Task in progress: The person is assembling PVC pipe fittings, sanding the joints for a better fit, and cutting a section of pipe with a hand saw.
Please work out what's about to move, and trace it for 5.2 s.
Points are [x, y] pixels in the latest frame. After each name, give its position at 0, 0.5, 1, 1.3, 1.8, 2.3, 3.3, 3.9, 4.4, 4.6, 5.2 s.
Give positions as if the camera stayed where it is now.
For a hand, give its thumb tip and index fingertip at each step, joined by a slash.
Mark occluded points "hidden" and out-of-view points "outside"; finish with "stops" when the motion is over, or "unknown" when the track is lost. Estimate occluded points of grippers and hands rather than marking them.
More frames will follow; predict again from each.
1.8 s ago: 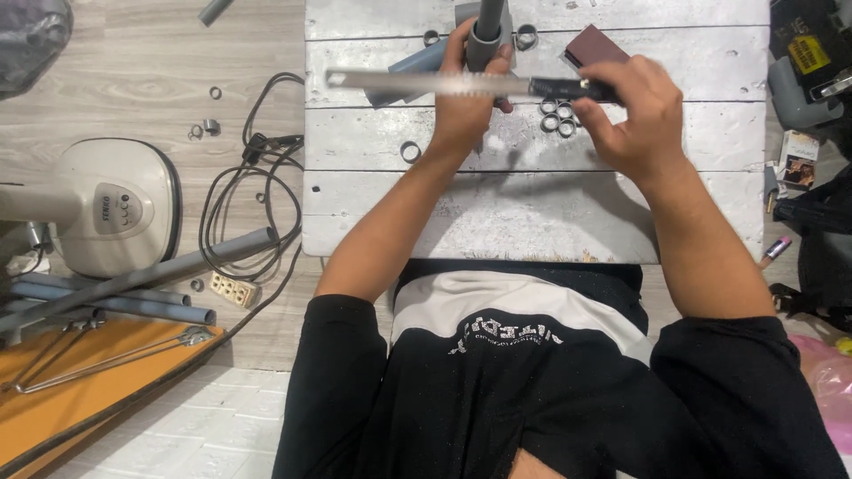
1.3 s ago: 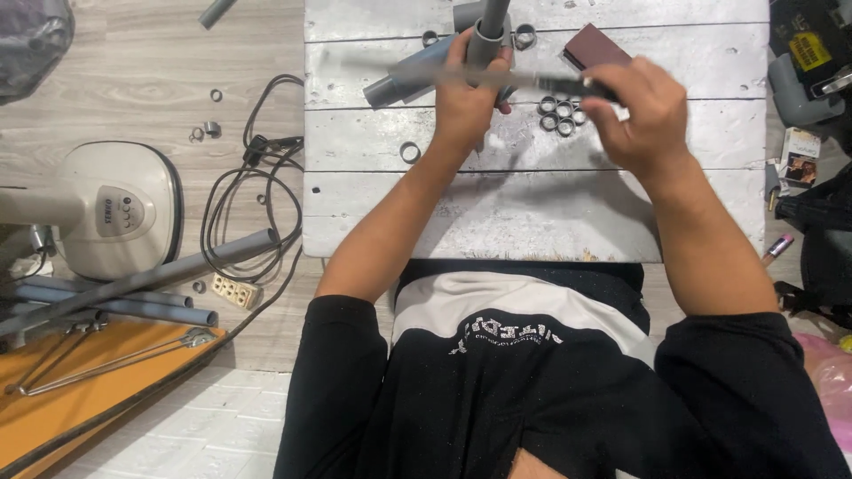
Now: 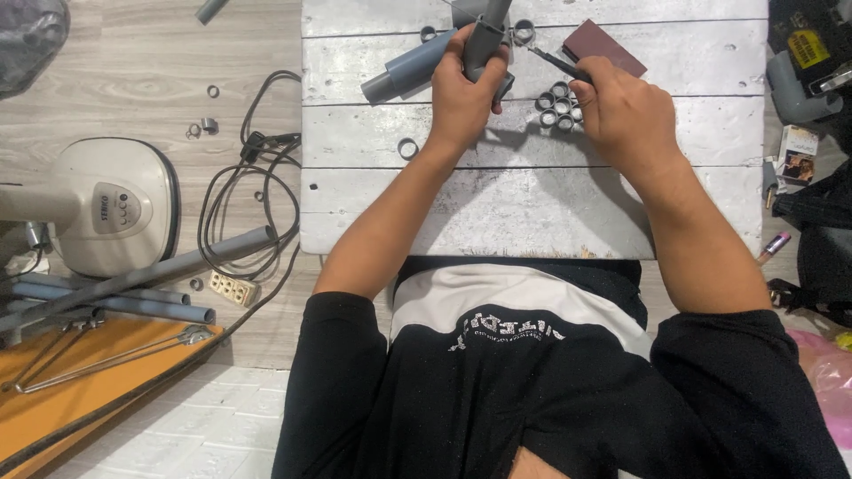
hand saw with black handle: [552, 60] [555, 52] [477, 27] [480, 39] [486, 51] [491, 64] stops
gray angle-cut PVC pipe with fitting: [486, 37] [493, 29] [503, 15] [500, 24] [509, 37] [513, 38] [518, 40] [513, 33] stops
left hand: [505, 50]/[491, 28] [510, 53]/[493, 22] [508, 50]/[496, 21] [509, 60]/[492, 20] [527, 72]/[516, 34] [536, 74]/[526, 44] stops

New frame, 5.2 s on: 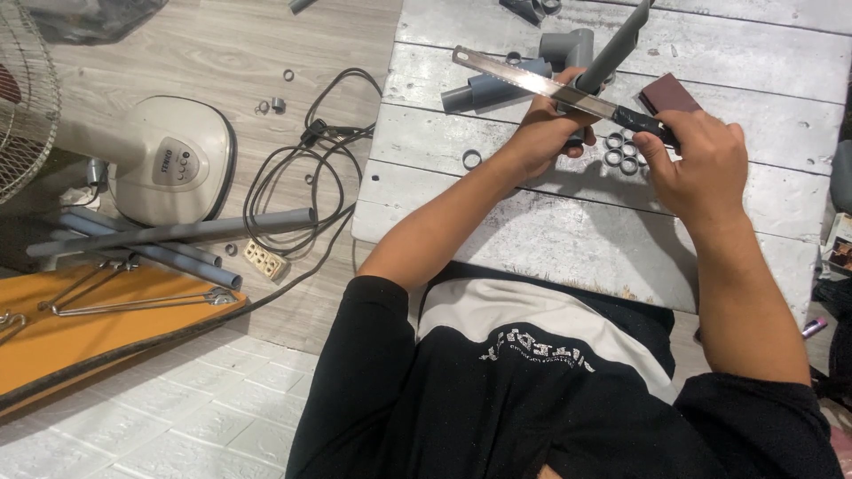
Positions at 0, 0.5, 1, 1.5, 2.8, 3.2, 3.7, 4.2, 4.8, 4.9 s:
gray angle-cut PVC pipe with fitting: [595, 73] [594, 72] [592, 73] [589, 76] [589, 85] [592, 82] [589, 71] [596, 81] [607, 90] [592, 85]

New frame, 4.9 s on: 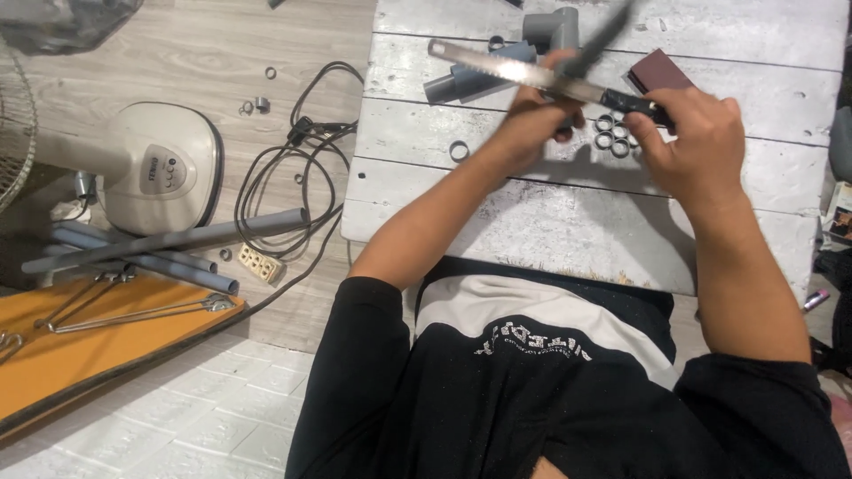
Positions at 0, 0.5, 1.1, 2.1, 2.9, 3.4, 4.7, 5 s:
gray angle-cut PVC pipe with fitting: [578, 67] [602, 75] [600, 73] [603, 72] [578, 49] [585, 56] stops
left hand: [586, 96]/[590, 66] [598, 106]/[602, 79] [596, 108]/[601, 79] [599, 109]/[603, 76] [586, 88]/[585, 58] [596, 95]/[592, 62] stops

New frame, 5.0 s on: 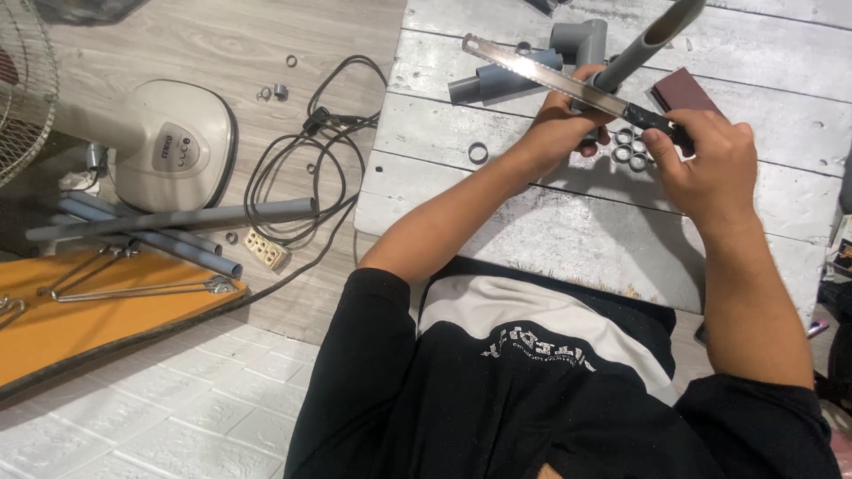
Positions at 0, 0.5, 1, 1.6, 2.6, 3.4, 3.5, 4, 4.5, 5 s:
hand saw with black handle: [578, 90] [583, 89] [590, 81] [588, 84] [587, 85] [584, 91] [588, 89] [596, 83] [593, 85] [589, 94]
gray angle-cut PVC pipe with fitting: [618, 72] [609, 67] [596, 55] [606, 59] [599, 56] [613, 67] [607, 58] [585, 53] [588, 57] [611, 70]
left hand: [622, 113]/[619, 80] [618, 107]/[615, 72] [601, 99]/[598, 80] [609, 101]/[612, 73] [606, 98]/[604, 73] [616, 108]/[615, 83] [609, 103]/[610, 74] [597, 90]/[603, 63] [601, 94]/[604, 68] [619, 108]/[619, 75]

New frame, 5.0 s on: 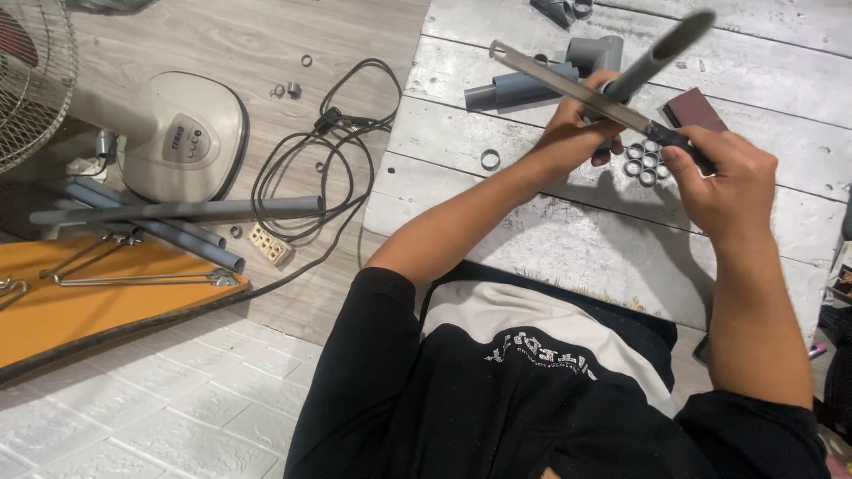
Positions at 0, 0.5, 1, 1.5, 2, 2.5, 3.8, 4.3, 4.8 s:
gray angle-cut PVC pipe with fitting: [626, 82] [617, 75] [626, 84] [631, 87] [608, 72] [618, 75] [602, 69] [607, 69] [608, 73]
left hand: [632, 120]/[633, 88] [626, 107]/[626, 83] [629, 115]/[632, 86] [632, 122]/[634, 88] [622, 107]/[624, 79] [623, 112]/[625, 83] [608, 107]/[614, 75] [616, 108]/[621, 80] [621, 109]/[621, 77]

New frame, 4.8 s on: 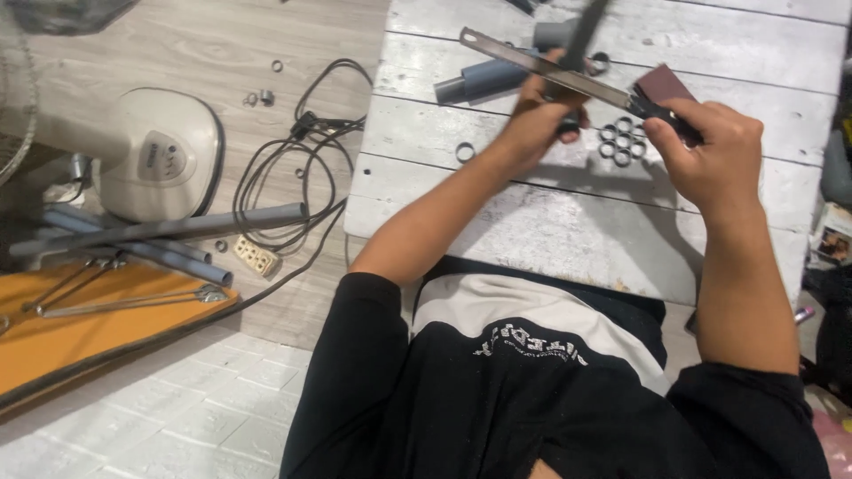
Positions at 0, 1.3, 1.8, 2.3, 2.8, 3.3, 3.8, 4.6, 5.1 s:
hand saw with black handle: [582, 84] [577, 85] [565, 91] [566, 91] [568, 88] stops
gray angle-cut PVC pipe with fitting: [575, 56] [565, 52] [594, 74] stops
left hand: [590, 92]/[588, 58] [580, 97]/[576, 61] [607, 108]/[603, 81] [609, 109]/[605, 81] [609, 108]/[605, 73] [610, 108]/[607, 77] stops
right hand: [646, 121]/[656, 105] [643, 123]/[658, 107] [633, 128]/[640, 117] [630, 127]/[640, 118] [630, 127]/[640, 116] [635, 125]/[644, 113] [635, 125]/[643, 115] [631, 127]/[643, 122] [638, 122]/[651, 111]

